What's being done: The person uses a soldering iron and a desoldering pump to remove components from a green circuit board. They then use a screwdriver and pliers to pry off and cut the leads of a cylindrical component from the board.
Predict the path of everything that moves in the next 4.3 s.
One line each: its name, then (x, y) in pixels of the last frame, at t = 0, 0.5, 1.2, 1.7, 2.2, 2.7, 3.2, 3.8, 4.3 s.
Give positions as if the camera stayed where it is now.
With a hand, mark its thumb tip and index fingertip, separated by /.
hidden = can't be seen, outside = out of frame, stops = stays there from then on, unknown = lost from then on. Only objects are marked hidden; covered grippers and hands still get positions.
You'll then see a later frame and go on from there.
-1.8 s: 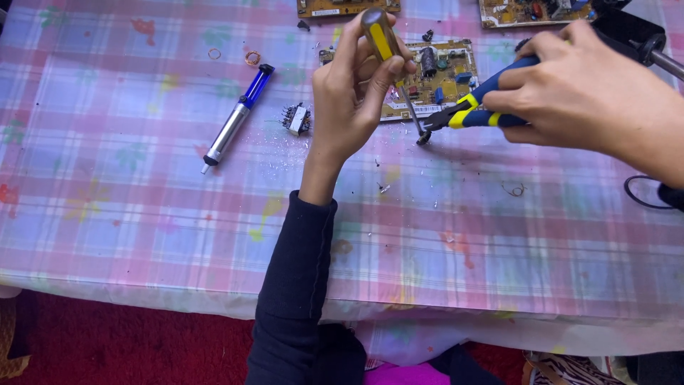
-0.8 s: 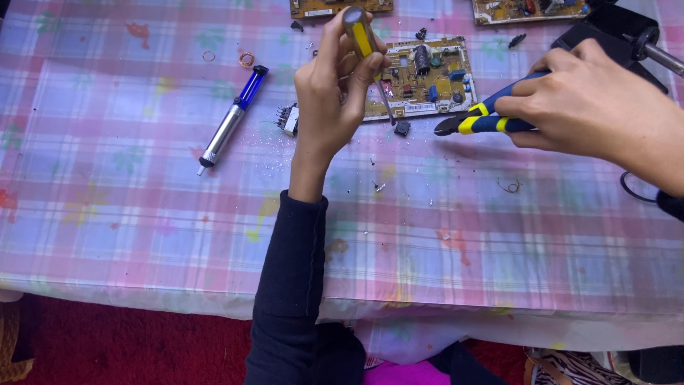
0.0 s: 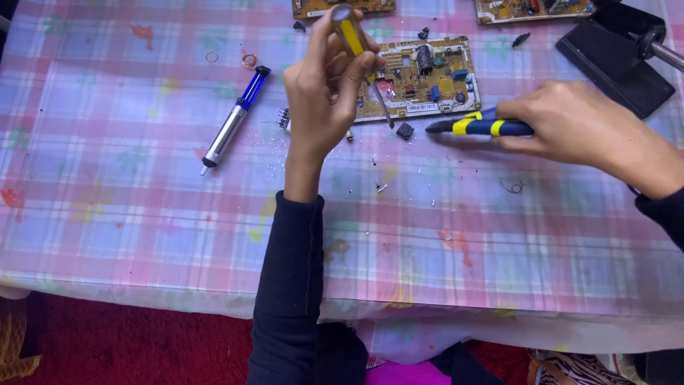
yellow-handled screwdriver: (368, 72) (380, 78) (384, 77) (389, 71) (392, 73) (401, 72) (407, 71) (381, 65) (376, 69)
blue and yellow cutting pliers: (481, 124) (476, 122) (476, 128) (476, 137) (479, 140) (474, 139) (501, 121) (493, 115) (470, 105)
small black cylindrical component: (405, 132) (416, 130) (417, 130) (427, 131) (444, 127) (448, 128) (460, 117) (439, 115) (422, 122)
left hand: (373, 53)/(358, 17) (381, 55)/(367, 24) (388, 60)/(375, 24) (386, 50)/(371, 17) (393, 48)/(379, 20) (397, 48)/(383, 21) (404, 53)/(389, 26) (373, 44)/(354, 18) (374, 52)/(350, 20)
right hand: (503, 143)/(515, 129) (493, 143)/(515, 132) (490, 147)/(504, 137) (490, 162)/(495, 144) (487, 164)/(494, 151) (479, 161)/(486, 149) (501, 146)/(517, 133) (495, 138)/(518, 126) (479, 121)/(507, 110)

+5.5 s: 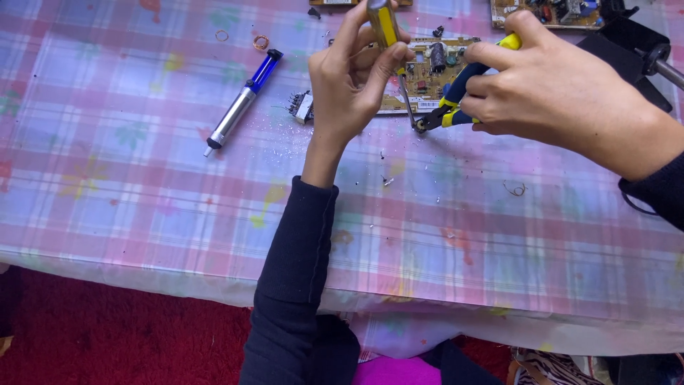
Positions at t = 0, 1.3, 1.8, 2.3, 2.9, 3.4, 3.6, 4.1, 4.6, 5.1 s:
yellow-handled screwdriver: (398, 64) (376, 50) (375, 49) (377, 50) (399, 63) (395, 67) (396, 73) (402, 76) stops
blue and yellow cutting pliers: (462, 103) (439, 99) (440, 99) (440, 101) (468, 124) (477, 137) (474, 135) (448, 125) (464, 115) (477, 135)
small black cylindrical component: (420, 125) (411, 123) (414, 124) (415, 126) (415, 140) (421, 141) (420, 142) (418, 143) (410, 143) (416, 141)
left hand: (405, 49)/(381, 2) (377, 30)/outside (375, 30)/(359, 6) (379, 34)/(358, 5) (411, 53)/(390, 12) (399, 48)/(384, 8) (399, 49)/(386, 9) (408, 52)/(395, 14) (411, 55)/(393, 6) (415, 55)/(397, 6)
right hand: (483, 95)/(498, 104) (454, 91)/(443, 78) (452, 94)/(448, 76) (450, 82)/(445, 75) (467, 155)/(490, 104) (495, 124)/(481, 112) (488, 114)/(475, 110) (457, 99)/(462, 92) (473, 106)/(493, 88) (478, 153)/(507, 138)

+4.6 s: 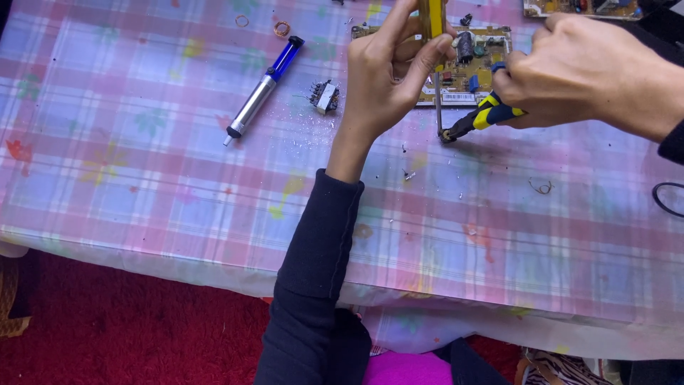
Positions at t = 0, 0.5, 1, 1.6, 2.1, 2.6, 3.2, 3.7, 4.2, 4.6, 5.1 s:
yellow-handled screwdriver: (437, 64) (440, 61) (441, 60) (449, 47) (455, 48) (454, 53) (459, 51) (453, 53) (455, 52) (463, 56) (455, 53)
blue and yellow cutting pliers: (495, 108) (507, 130) (514, 130) (559, 108) (519, 139) (539, 119) (560, 127) stops
small black cylindrical component: (447, 136) (452, 134) (457, 129) (467, 129) (467, 129) (475, 134) (487, 126) (473, 126) (478, 124) (478, 125) (487, 123)
left hand: (449, 43)/outside (454, 43)/outside (455, 44)/outside (451, 24)/outside (455, 21)/outside (460, 22)/outside (458, 23)/outside (452, 24)/outside (451, 23)/outside (459, 29)/outside (450, 22)/outside
right hand: (505, 99)/(527, 80) (507, 148)/(538, 133) (507, 144)/(523, 133) (538, 121)/(568, 93) (504, 153)/(515, 120) (520, 133)/(538, 102) (460, 142)/(478, 105) (467, 139)/(480, 103) (472, 135)/(487, 102) (468, 136)/(484, 105) (470, 133)/(479, 119)

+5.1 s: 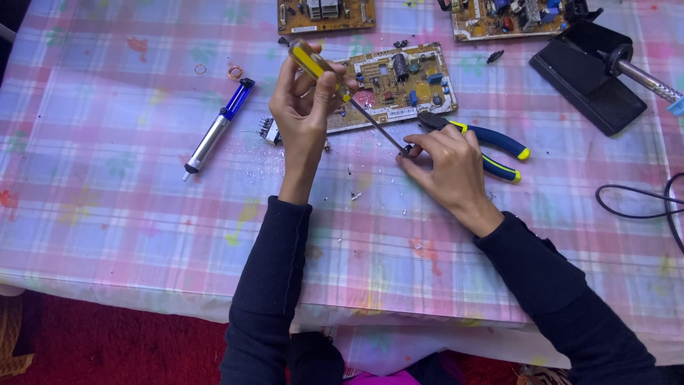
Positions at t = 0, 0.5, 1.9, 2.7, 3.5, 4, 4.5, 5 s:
yellow-handled screwdriver: (346, 96) (346, 97) (342, 89) (346, 86) (363, 103) (351, 96) stops
blue and yellow cutting pliers: (477, 147) (462, 140) (515, 77) (482, 100) (460, 124) (470, 125) (459, 119) (441, 119)
small black cylindrical component: (408, 150) (402, 152) (402, 136) (394, 119) (401, 129) (401, 129) (401, 129) (391, 130)
left hand: (332, 73)/(320, 49) (334, 76)/(321, 48) (324, 77)/(308, 50) (340, 81)/(317, 53) (363, 93)/(346, 62) (347, 85)/(327, 58) (353, 89)/(333, 60) (350, 89)/(326, 60)
right hand: (400, 159)/(406, 145) (436, 146)/(456, 134) (537, 84)/(508, 98) (517, 91)/(497, 110) (468, 133)/(441, 129) (479, 156)/(477, 127) (480, 132)/(486, 124) (466, 120)/(471, 122)

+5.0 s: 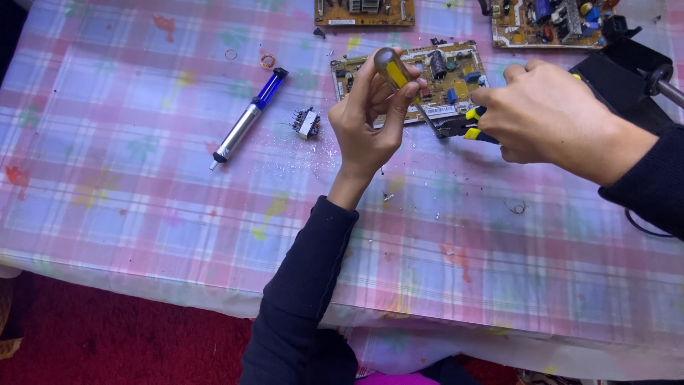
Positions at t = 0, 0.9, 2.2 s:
yellow-handled screwdriver: (413, 97) (404, 92) (395, 92)
left hand: (414, 87)/(396, 54) (404, 80)/(383, 48) (399, 78)/(373, 47)
right hand: (511, 127)/(516, 130) (505, 119)/(508, 120) (491, 103)/(497, 115)

